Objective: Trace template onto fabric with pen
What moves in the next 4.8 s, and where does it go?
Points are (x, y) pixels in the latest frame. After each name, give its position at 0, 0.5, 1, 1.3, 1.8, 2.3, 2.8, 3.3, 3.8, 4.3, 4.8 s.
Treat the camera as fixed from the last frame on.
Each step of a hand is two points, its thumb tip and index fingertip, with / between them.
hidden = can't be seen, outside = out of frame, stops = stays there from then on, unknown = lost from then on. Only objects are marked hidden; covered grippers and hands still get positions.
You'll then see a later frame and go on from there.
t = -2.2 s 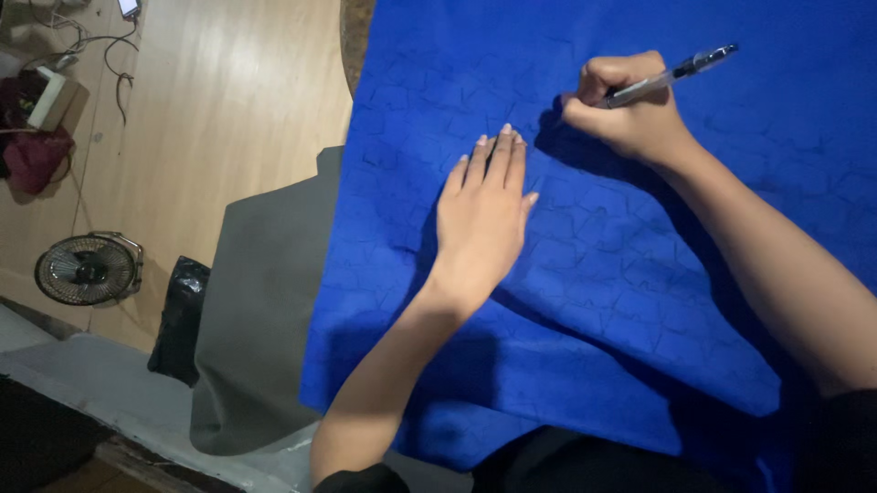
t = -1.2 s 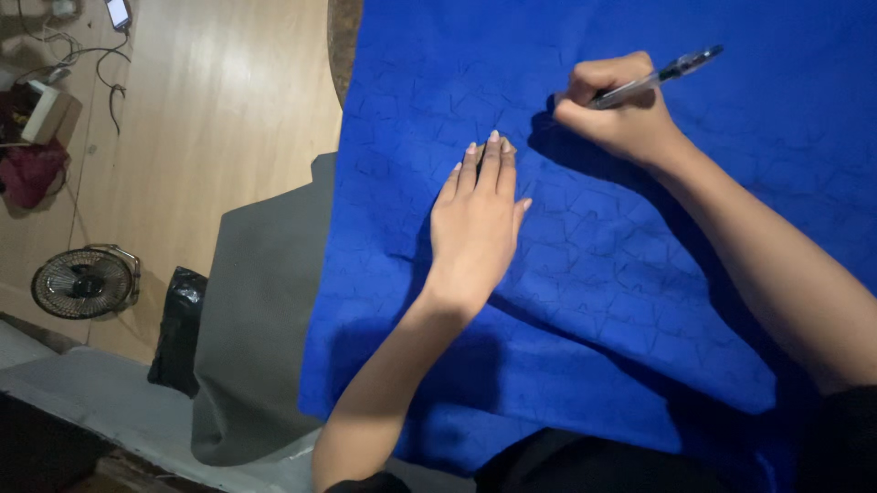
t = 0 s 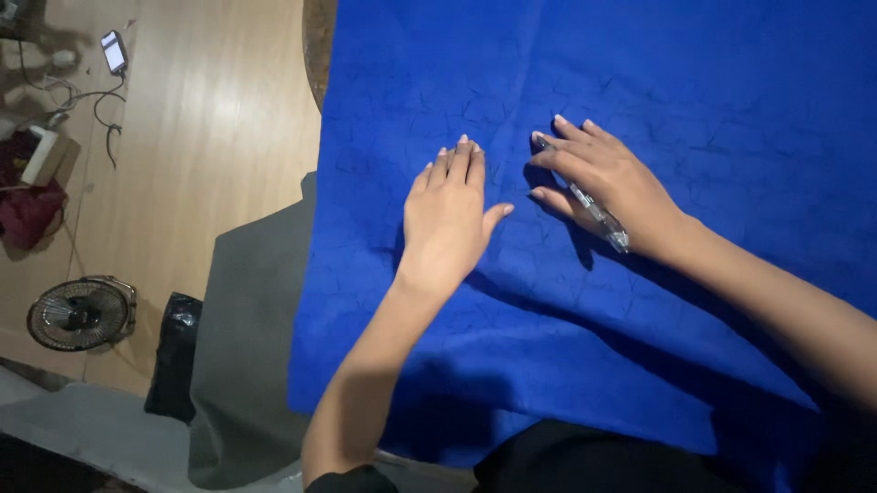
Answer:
clear ballpoint pen: (589, 204) (593, 271) (592, 275) (588, 277) (568, 204) (577, 251) (574, 243) (623, 349) (593, 272) (616, 144) (648, 88)
small cardboard template: (459, 155) (461, 216) (463, 217) (475, 181) (475, 169) (476, 171) (483, 159) (500, 269) (500, 199) (499, 213) (502, 180)
blue fabric sheet: (582, 226) (597, 238) (606, 234) (599, 231) (601, 223) (596, 227) (609, 221) (608, 259) (603, 239) (588, 231) (588, 231)
left hand: (510, 208)/(476, 152) (495, 275)/(482, 211) (489, 265)/(483, 211) (507, 226)/(497, 175) (503, 204)/(497, 166) (496, 248)/(497, 167) (497, 185)/(506, 151) (522, 293)/(525, 259) (506, 249)/(510, 200) (524, 247)/(512, 216) (535, 228)/(513, 184)
right hand: (532, 193)/(533, 162) (558, 248)/(542, 234) (562, 245)/(542, 236) (556, 253)/(543, 241) (519, 189)/(506, 178) (531, 256)/(529, 197) (576, 202)/(568, 185) (604, 318)/(596, 296) (533, 258)/(520, 248) (523, 138)/(534, 171) (555, 79)/(592, 91)

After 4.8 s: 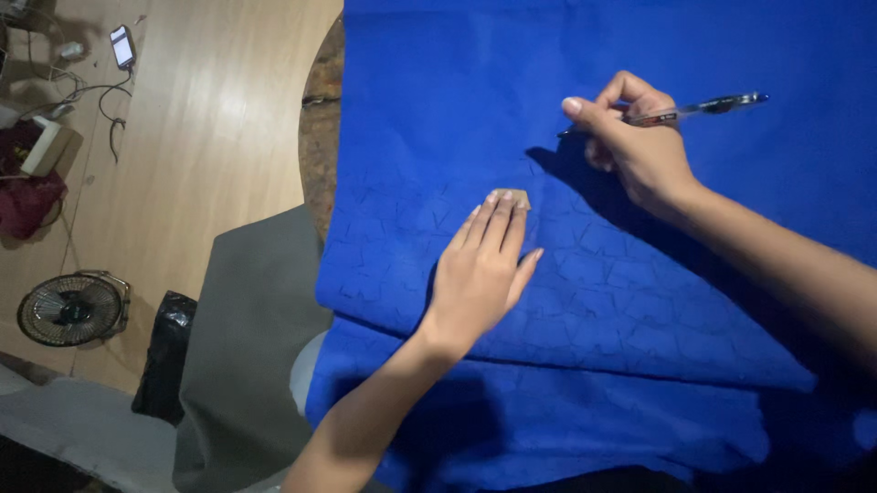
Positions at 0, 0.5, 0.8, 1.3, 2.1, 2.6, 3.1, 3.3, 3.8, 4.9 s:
clear ballpoint pen: (663, 116) (603, 145) (602, 149) (594, 149) (603, 144) (592, 153) (588, 154) (593, 142) (596, 135) (624, 105)
small cardboard template: (511, 200) (485, 174) (485, 174) (484, 174) (484, 175) (483, 174) (483, 173) (483, 173) (487, 177) (513, 172)
left hand: (542, 250)/(522, 204) (518, 218)/(494, 179) (517, 219)/(494, 176) (519, 223)/(494, 177) (517, 223)/(491, 178) (519, 223)/(492, 177) (518, 224)/(492, 176) (519, 224)/(492, 176) (519, 223)/(495, 179) (534, 220)/(525, 173)
right hand: (570, 102)/(606, 116) (521, 171)/(548, 168) (519, 168)/(558, 178) (515, 170)/(553, 176) (517, 171)/(565, 172) (508, 163)/(551, 176) (507, 167)/(550, 179) (512, 163)/(549, 170) (515, 150)/(548, 162) (540, 101)/(580, 122)

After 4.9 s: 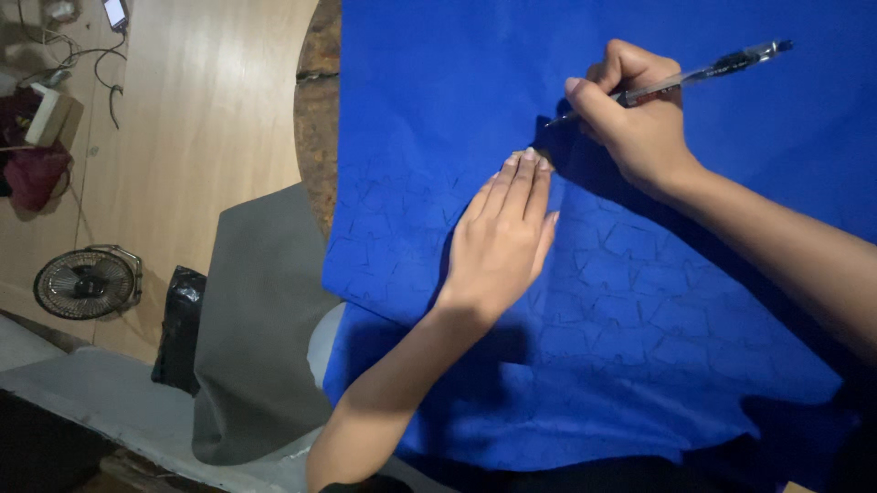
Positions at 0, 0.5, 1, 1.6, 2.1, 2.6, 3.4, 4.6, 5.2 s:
clear ballpoint pen: (667, 85) (657, 109) (621, 136) (613, 150) (614, 168) (617, 150) (681, 78) (556, 111) (565, 87)
left hand: (554, 214)/(545, 162) (520, 173)/(524, 148) (515, 167)/(525, 148) (518, 167)/(524, 146) (513, 171)/(520, 140) (488, 163)/(517, 145) (476, 178)/(525, 153) (593, 213)/(554, 208) (587, 212)/(547, 179)
right hand: (566, 78)/(613, 104) (554, 115)/(605, 137) (534, 149)/(580, 166) (521, 167)/(568, 169) (516, 172)/(574, 184) (523, 164)/(573, 173) (576, 84)/(602, 111) (496, 135)/(535, 149) (503, 117)/(548, 124)

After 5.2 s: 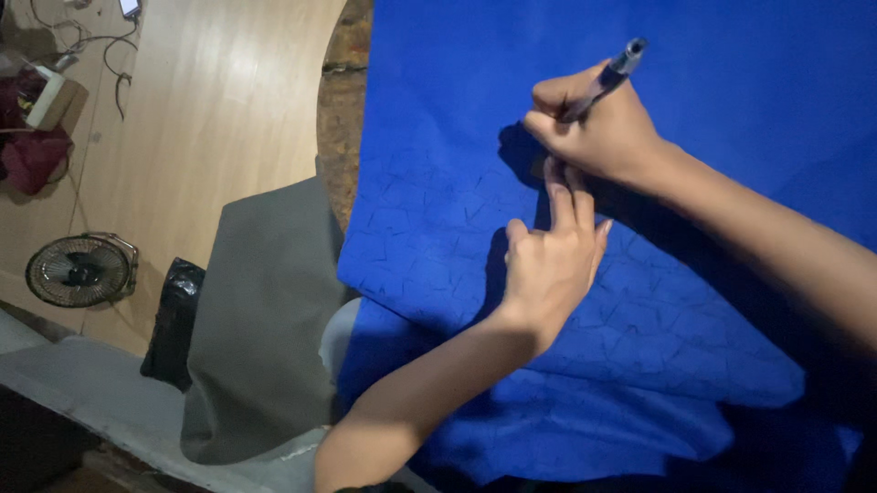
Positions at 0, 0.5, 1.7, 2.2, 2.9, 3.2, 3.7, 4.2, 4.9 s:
clear ballpoint pen: (596, 90) (663, 42) (627, 104) (647, 78) (656, 62) (655, 65) (614, 123) (607, 133) (612, 108)
small cardboard template: (548, 170) (548, 162) (493, 130) (498, 144) (507, 153) (511, 158) (511, 156) (512, 156) (501, 154)
left hand: (608, 217)/(569, 182) (586, 210)/(559, 156) (508, 146)/(499, 119) (497, 160)/(508, 144) (490, 192)/(513, 161) (487, 186)/(519, 160) (497, 184)/(518, 175) (506, 186)/(518, 176) (520, 179)/(523, 169)
right hand: (531, 117)/(577, 126) (585, 44)/(614, 74) (544, 115)/(596, 125) (560, 104)/(593, 122) (564, 66)/(615, 96) (562, 69)/(611, 97) (528, 135)/(561, 152) (522, 130)/(563, 152) (529, 114)/(570, 133)

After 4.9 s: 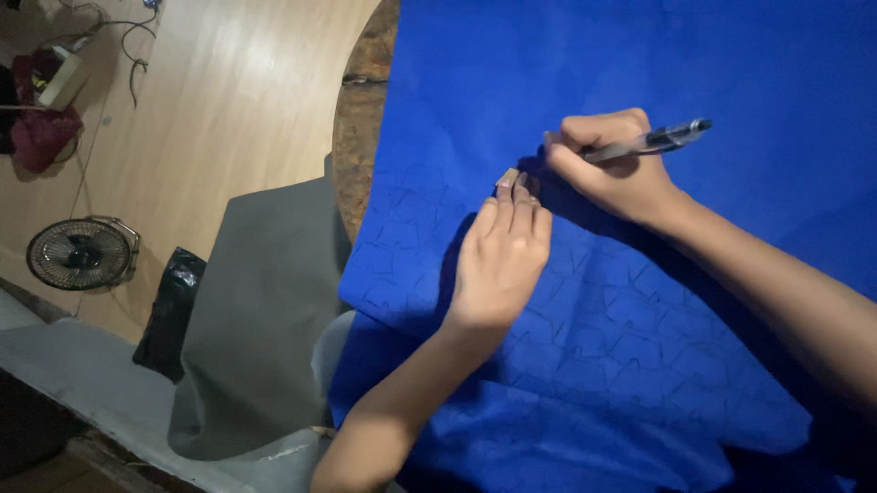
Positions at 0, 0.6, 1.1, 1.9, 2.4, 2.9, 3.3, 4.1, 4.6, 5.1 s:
clear ballpoint pen: (630, 147) (607, 137) (604, 119) (555, 96) (614, 77) (607, 173) (581, 179) (585, 179) (609, 180) (598, 188)
left hand: (534, 208)/(537, 199) (532, 214)/(538, 213) (536, 220)/(537, 206) (536, 218)/(535, 211) (500, 206)/(519, 200) (517, 172)/(482, 116) (507, 170)/(470, 72) (491, 164)/(489, 120) (519, 174)/(523, 165) (516, 169)/(524, 170)
right hand: (547, 145)/(586, 167) (522, 149)/(562, 163) (539, 142)/(580, 150) (507, 133)/(543, 126) (540, 69)/(587, 98) (518, 165)/(566, 191) (503, 172)/(539, 189) (507, 171)/(537, 188) (525, 176)/(548, 198) (519, 177)/(542, 201)

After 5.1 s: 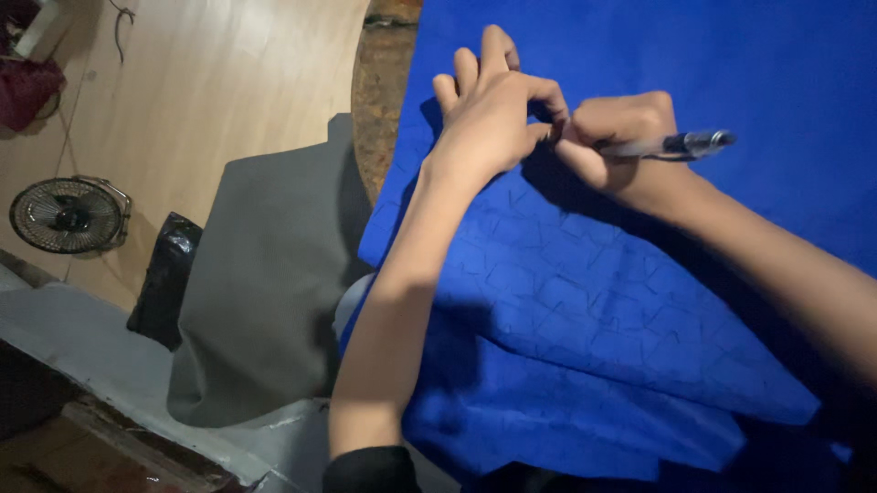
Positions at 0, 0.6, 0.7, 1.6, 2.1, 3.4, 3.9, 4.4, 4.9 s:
clear ballpoint pen: (650, 148) (648, 148) (651, 144) (747, 60) (735, 63) (677, 105) (696, 100) (665, 121) (712, 78)
small cardboard template: hidden hidden hidden (543, 127) (526, 117) (536, 145) (540, 165) (568, 175) (503, 98)
left hand: (554, 128)/(564, 128) (554, 132)/(566, 126) (555, 130)/(564, 125) (534, 114)/(541, 113) (490, 137)/(516, 116) (553, 205)/(536, 144) (563, 228)/(540, 158) (600, 222)/(568, 167) (501, 155)/(506, 109)
right hand: (561, 136)/(585, 162) (563, 133)/(595, 163) (567, 132)/(598, 157) (670, 49)/(700, 77) (631, 38)/(657, 87) (572, 108)/(629, 124) (589, 109)/(646, 123) (569, 117)/(613, 137) (599, 74)/(636, 101)

